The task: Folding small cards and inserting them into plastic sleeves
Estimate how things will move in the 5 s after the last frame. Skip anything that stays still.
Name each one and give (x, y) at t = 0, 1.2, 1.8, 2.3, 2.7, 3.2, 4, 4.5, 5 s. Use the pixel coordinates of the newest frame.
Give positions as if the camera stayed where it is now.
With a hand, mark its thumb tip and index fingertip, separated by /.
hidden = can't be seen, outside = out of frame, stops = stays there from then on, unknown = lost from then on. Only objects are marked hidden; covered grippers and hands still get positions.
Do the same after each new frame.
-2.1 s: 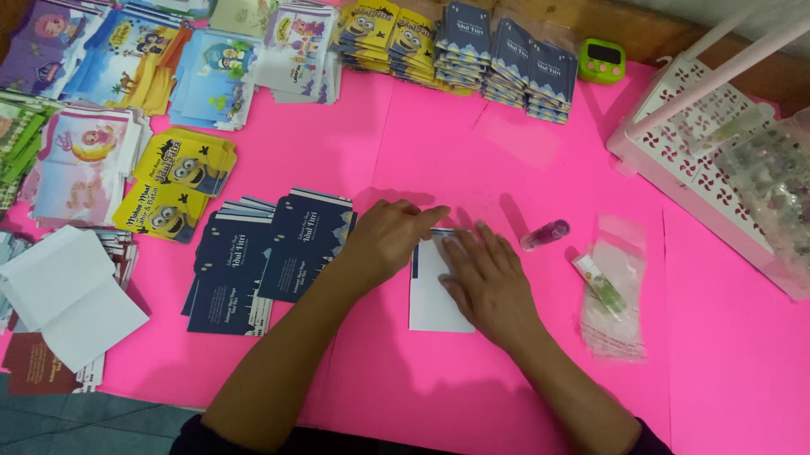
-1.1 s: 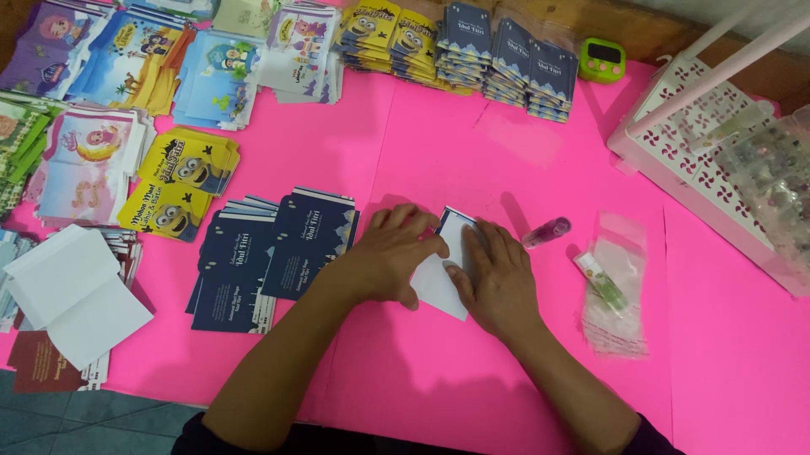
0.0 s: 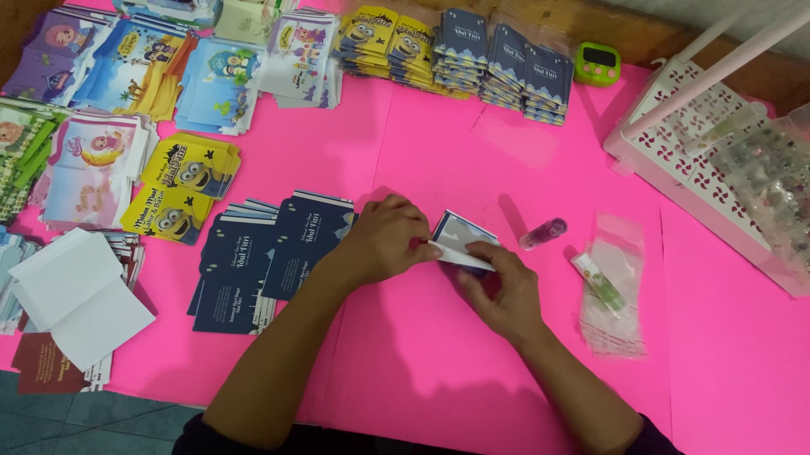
navy Idul Fitri card envelope: (463, 245) (468, 221) (486, 245) (483, 245) (486, 244) (483, 240) (478, 244) (477, 245) (470, 257)
left hand: (439, 250)/(425, 251) (441, 214)/(447, 198) (463, 244)/(466, 237) (456, 235)/(460, 231) (459, 246)/(467, 216) (455, 235)/(462, 230) (446, 254)/(448, 253) (444, 254)/(446, 257) (438, 261)/(438, 263)
right hand: (458, 277)/(468, 249) (467, 264)/(541, 212) (485, 264)/(527, 216) (481, 260)/(499, 225) (483, 253)/(500, 229) (485, 248)/(503, 226) (477, 252)/(488, 240) (475, 251)/(484, 241) (498, 248)/(490, 265)

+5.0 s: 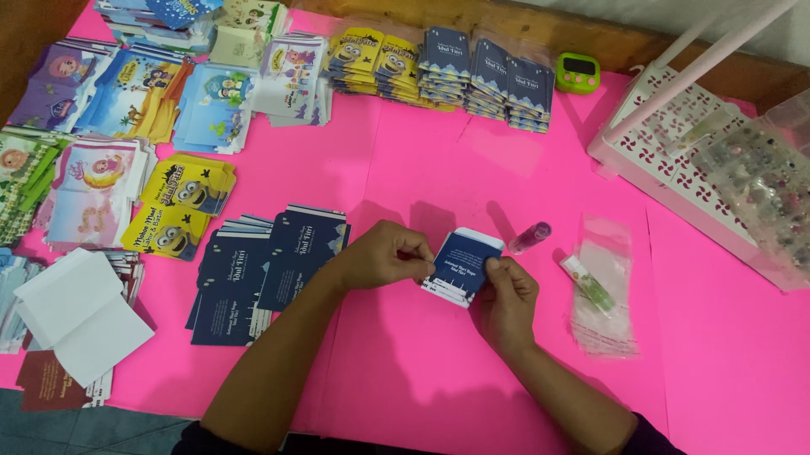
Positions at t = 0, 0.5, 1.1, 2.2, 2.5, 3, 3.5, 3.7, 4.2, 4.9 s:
navy Idul Fitri card envelope: (462, 267) (457, 271) (454, 249) (451, 228) (449, 227) (449, 232) (450, 258) (447, 265) stops
left hand: (430, 271)/(430, 274) (427, 279)/(424, 282) (425, 260)/(419, 267) (427, 249)/(421, 252) (424, 246)/(419, 253) (424, 248)/(418, 254) (431, 257)/(423, 261) (430, 254)/(418, 264) stops
right hand: (489, 257)/(481, 273) (488, 258)/(485, 257) (469, 258)/(469, 249) (474, 262)/(489, 246) (486, 260)/(488, 238) (472, 260)/(492, 242) (473, 259)/(471, 262) (470, 261)/(468, 263) (476, 259)/(475, 263) (476, 254)/(469, 256)

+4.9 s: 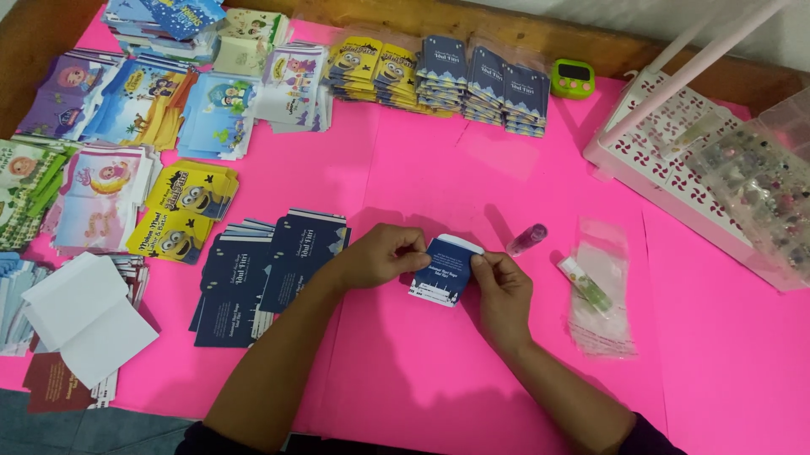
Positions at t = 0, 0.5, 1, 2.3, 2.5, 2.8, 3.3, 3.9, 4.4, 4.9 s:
navy Idul Fitri card envelope: (445, 269) (447, 251) (462, 241) (456, 246) (457, 237) (450, 243) (316, 151) (324, 156) (398, 196) (430, 227)
clear plastic sleeve: (499, 150) (499, 150) (499, 150) (499, 150) (499, 150) (499, 150) (499, 150) (455, 180) (428, 239) (483, 234)
left hand: (428, 259)/(418, 268) (425, 239)/(417, 249) (445, 255)/(430, 261) (435, 235)/(431, 243) (435, 238)/(428, 236) (432, 241)/(427, 238) (316, 170)/(325, 180) (320, 174)/(330, 181) (388, 212)/(402, 210) (429, 260)/(429, 250)
right hand: (475, 256)/(468, 258) (464, 257)/(459, 250) (458, 291)/(471, 257) (475, 254)/(479, 249) (461, 261)/(475, 248) (450, 270)/(464, 255) (412, 220)/(457, 192) (454, 193)/(455, 190) (434, 253)/(442, 253) (451, 247)/(462, 250)

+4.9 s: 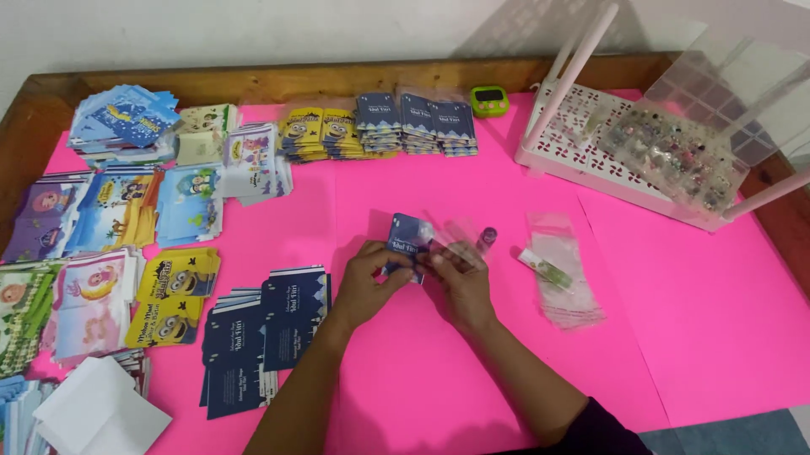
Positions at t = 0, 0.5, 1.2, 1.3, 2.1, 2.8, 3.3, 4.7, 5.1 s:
navy Idul Fitri card envelope: (406, 245) (407, 272) (398, 252) (415, 260) (406, 234) (401, 245) (392, 240) (404, 246) (400, 260)
clear plastic sleeve: (452, 240) (447, 254) (431, 298) (433, 334) (436, 299) (420, 298) (419, 295) (436, 294) (440, 295)
left hand: (412, 274)/(410, 265) (396, 283)/(389, 283) (377, 247)/(389, 271) (401, 271)/(406, 276) (400, 264)/(403, 230) (396, 258)/(377, 219) (383, 245)/(365, 223) (391, 251)/(381, 225) (400, 267)/(398, 241)
right hand: (428, 258)/(438, 258) (498, 228)/(449, 260) (440, 291)/(433, 285) (433, 310)/(424, 306) (430, 282)/(430, 266) (426, 270)/(425, 265) (419, 281)/(428, 279) (434, 260)/(439, 237) (432, 269)/(435, 253)

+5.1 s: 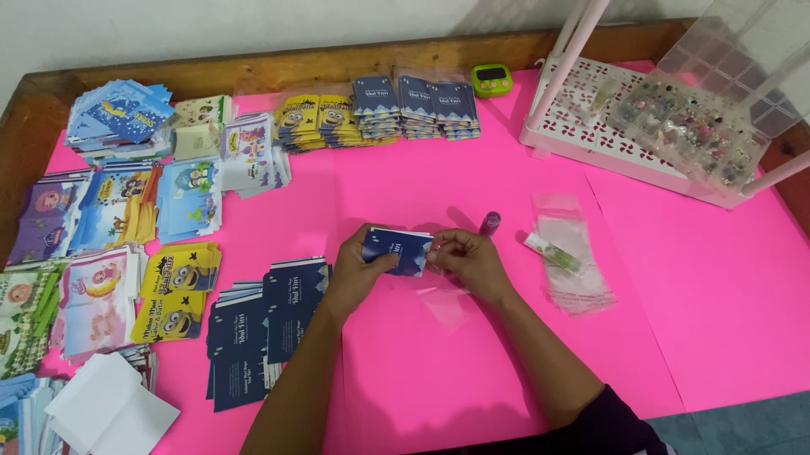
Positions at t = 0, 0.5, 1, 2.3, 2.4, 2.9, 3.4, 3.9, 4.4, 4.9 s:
navy Idul Fitri card envelope: (396, 250) (388, 240) (400, 250) (407, 265) (406, 259) (421, 257) (427, 259) (434, 269) (431, 279) (421, 258)
clear plastic sleeve: (439, 284) (434, 282) (439, 284) (443, 293) (439, 289) (435, 278) (438, 279) (439, 283) (433, 284) (425, 264)
left hand: (397, 258)/(393, 231) (387, 249)/(376, 212) (398, 260)/(395, 225) (395, 276)/(406, 232) (401, 266)/(394, 215) (392, 247)/(401, 231) (399, 247)/(401, 231) (408, 254)/(410, 240) (413, 263)/(413, 245) (398, 246)/(396, 234)
right hand: (430, 258)/(432, 241) (422, 268)/(424, 242) (427, 261)/(432, 233) (422, 281)/(417, 248) (427, 275)/(423, 244) (429, 267)/(431, 236) (428, 258)/(432, 227) (427, 258)/(429, 226) (427, 251)/(434, 246) (420, 269)/(417, 244)

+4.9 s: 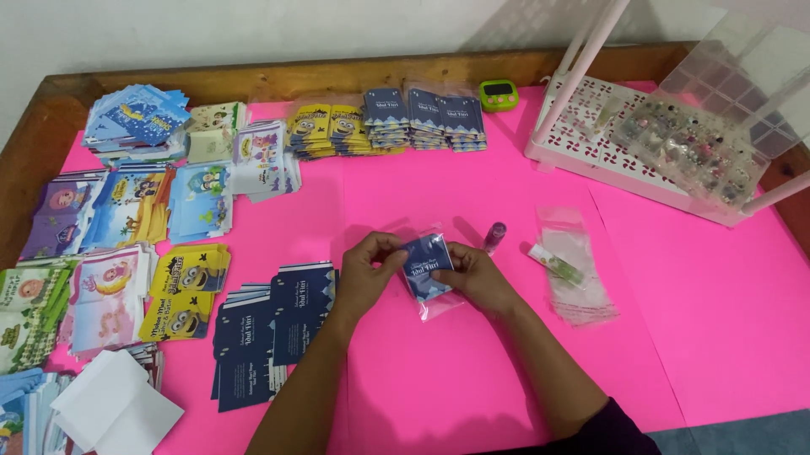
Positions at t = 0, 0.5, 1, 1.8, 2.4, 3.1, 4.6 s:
navy Idul Fitri card envelope: (427, 267) (430, 276) (434, 281) (420, 254) (412, 247) (489, 156) (469, 111)
clear plastic sleeve: (430, 273) (430, 273) (431, 274) (415, 248) (404, 240) (491, 134) (468, 106)
left hand: (404, 255)/(402, 243) (415, 263)/(411, 250) (415, 267)/(416, 255) (393, 246)/(392, 235) (380, 237)/(383, 230) (360, 228)/(360, 221) (369, 219)/(371, 210)
right hand: (425, 278)/(423, 253) (424, 277)/(421, 254) (428, 277)/(424, 254) (432, 271)/(429, 249) (433, 268)/(430, 253) (507, 198)/(511, 199) (587, 148)/(586, 132)

